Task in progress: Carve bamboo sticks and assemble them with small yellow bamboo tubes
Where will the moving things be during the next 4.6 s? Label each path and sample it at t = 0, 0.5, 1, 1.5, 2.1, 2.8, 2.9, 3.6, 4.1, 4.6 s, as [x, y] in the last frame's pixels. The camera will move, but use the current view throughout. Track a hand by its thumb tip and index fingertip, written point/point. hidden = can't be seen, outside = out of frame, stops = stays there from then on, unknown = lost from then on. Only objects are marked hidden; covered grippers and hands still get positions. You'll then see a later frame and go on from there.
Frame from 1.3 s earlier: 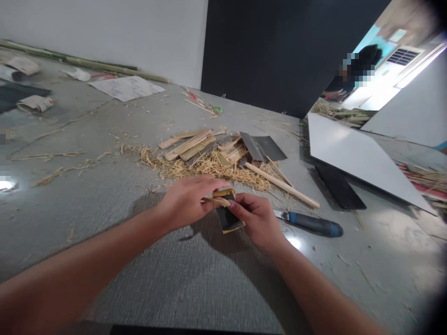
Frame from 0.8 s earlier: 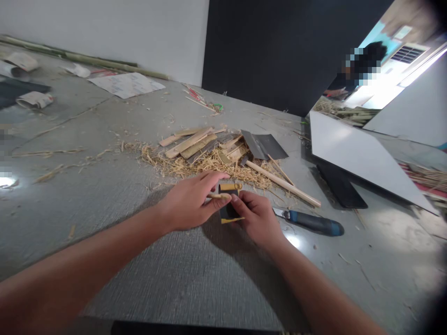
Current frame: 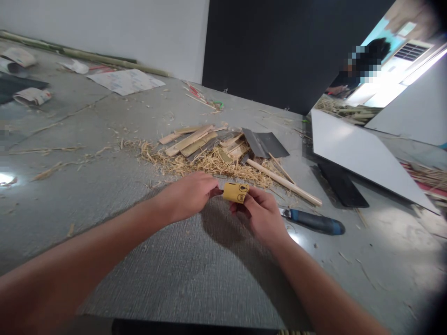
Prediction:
left hand: [209, 189]/[210, 199] [213, 192]/[209, 204] [212, 179]/[209, 187] [213, 192]/[207, 201] [215, 196]/[206, 203] [216, 195]/[208, 202] [216, 195]/[208, 202] [210, 196]/[209, 203] stops
right hand: [239, 191]/[233, 197] [236, 193]/[230, 197] [238, 193]/[235, 205] [241, 190]/[233, 197] [238, 189]/[229, 197] [233, 195]/[231, 204] [234, 195]/[232, 205] [238, 202]/[231, 207] [236, 202]/[230, 210] [235, 202]/[226, 208]

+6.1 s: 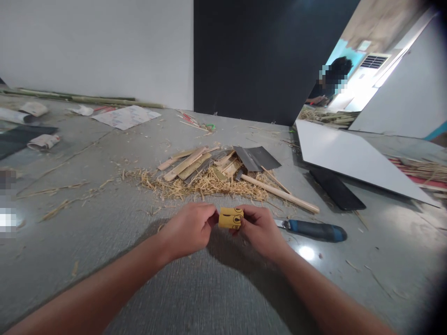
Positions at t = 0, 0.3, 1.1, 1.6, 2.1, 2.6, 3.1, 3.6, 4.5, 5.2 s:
folded yellow-backed sandpaper: [230, 219] [236, 218] [238, 219] [234, 217] [235, 216] [238, 217] [238, 217] [239, 218] [236, 221] [240, 217]
left hand: [209, 218]/[210, 229] [213, 215]/[213, 223] [216, 218]/[216, 222] stops
right hand: [234, 220]/[230, 225] [238, 219]/[236, 223] [235, 219]/[234, 224] [241, 224]/[226, 219] [240, 223]/[226, 217] [242, 222]/[229, 218] [244, 223]/[233, 220] stops

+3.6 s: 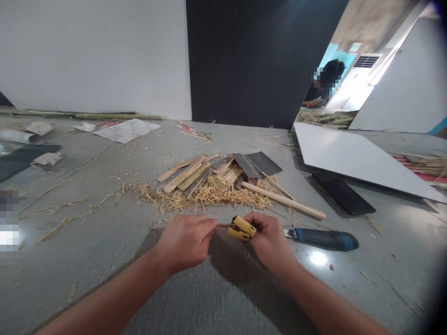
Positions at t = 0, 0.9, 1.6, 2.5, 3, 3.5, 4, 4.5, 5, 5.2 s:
right hand: [246, 235]/[237, 233] [247, 240]/[235, 235] [247, 237]/[237, 233] [246, 235]/[235, 233] [245, 237]/[229, 229] [244, 237]/[227, 228] [247, 232]/[235, 230] [246, 238]/[230, 231] [246, 234]/[235, 234] [242, 236]/[230, 237]

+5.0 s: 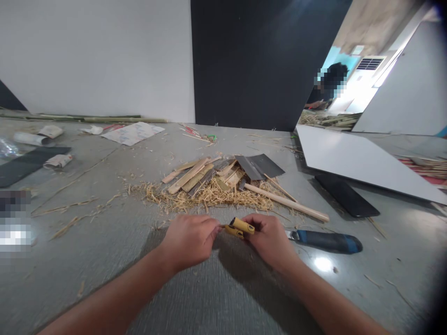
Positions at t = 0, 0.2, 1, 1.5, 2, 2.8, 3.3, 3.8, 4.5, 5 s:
right hand: [248, 234]/[237, 235] [244, 237]/[232, 237] [246, 238]/[230, 227] [248, 239]/[233, 226] [247, 236]/[234, 225] [237, 230]/[230, 223] [242, 228]/[238, 228] [241, 229]/[236, 230] [241, 232]/[232, 225] [245, 230]/[245, 233]

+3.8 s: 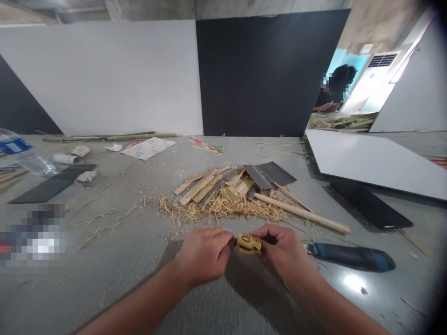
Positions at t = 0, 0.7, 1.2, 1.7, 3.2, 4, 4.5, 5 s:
right hand: [253, 241]/[248, 242] [253, 245]/[244, 237] [257, 242]/[257, 246] [255, 248]/[247, 246] [253, 248]/[254, 251] [253, 249]/[248, 251] stops

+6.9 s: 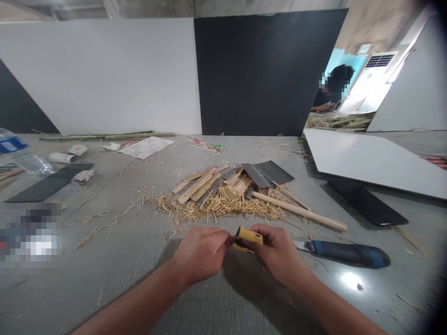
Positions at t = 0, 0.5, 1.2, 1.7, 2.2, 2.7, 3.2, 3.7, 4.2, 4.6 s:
folded yellow-backed sandpaper: [248, 239] [253, 239] [261, 228] [261, 229] [260, 229] [260, 230] [252, 239] [254, 243] stops
thin carved bamboo stick: [233, 238] [235, 235] [222, 225] [220, 239] [222, 238] [222, 239] [221, 245] [204, 226] [204, 235] [207, 233]
blue and black utility knife: [344, 253] [344, 253] [344, 253] [344, 253] [344, 253] [344, 253] [344, 253] [344, 253] [344, 253] [336, 245]
left hand: [225, 242]/[226, 248] [228, 240]/[229, 248] [230, 223]/[231, 222] [230, 223]/[229, 223] [232, 225]/[226, 225] [232, 226]/[224, 225] [231, 224]/[221, 225] [213, 207]/[216, 200] [214, 210]/[216, 200] [216, 210]/[217, 200]
right hand: [251, 244]/[243, 243] [247, 236]/[255, 245] [256, 235]/[252, 230] [255, 235]/[253, 231] [254, 234]/[252, 232] [252, 233]/[252, 233] [254, 245]/[244, 231] [264, 219]/[257, 213] [305, 236]/[310, 231] [309, 240]/[305, 232]

